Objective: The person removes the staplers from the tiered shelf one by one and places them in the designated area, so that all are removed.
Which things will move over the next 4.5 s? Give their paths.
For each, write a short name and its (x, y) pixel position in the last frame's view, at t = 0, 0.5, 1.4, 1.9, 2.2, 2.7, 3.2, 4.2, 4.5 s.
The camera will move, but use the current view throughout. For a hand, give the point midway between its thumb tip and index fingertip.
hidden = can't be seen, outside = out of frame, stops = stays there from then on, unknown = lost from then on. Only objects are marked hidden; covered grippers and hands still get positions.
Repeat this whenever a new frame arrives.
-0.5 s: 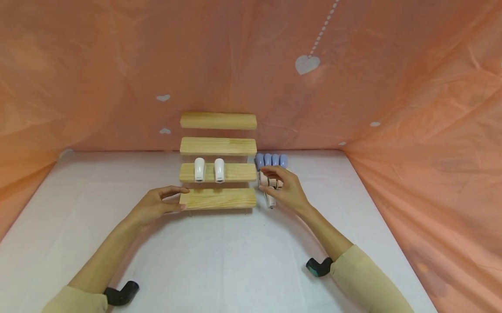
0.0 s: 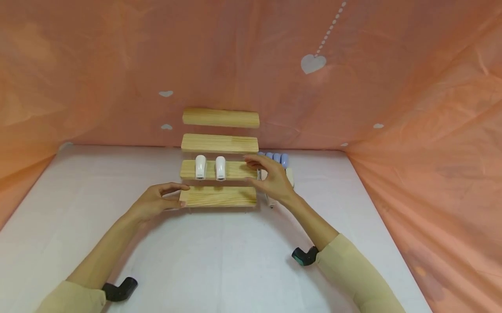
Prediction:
white mini stapler: (220, 168) (220, 168) (226, 168) (243, 168) (251, 169) (265, 173) (277, 179) (280, 196) (281, 196)
right hand: (241, 169) (222, 169) (220, 168) (238, 168) (246, 169) (262, 172) (275, 179) (276, 196) (276, 196)

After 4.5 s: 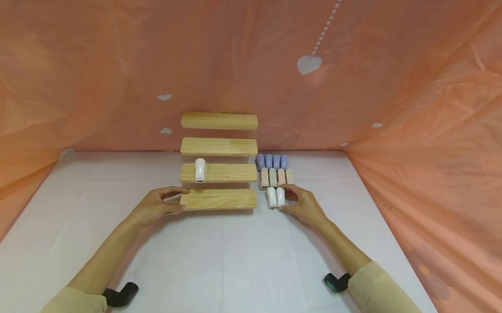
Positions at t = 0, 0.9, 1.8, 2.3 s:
right hand: (277, 198) (276, 185) (235, 175) (216, 172)

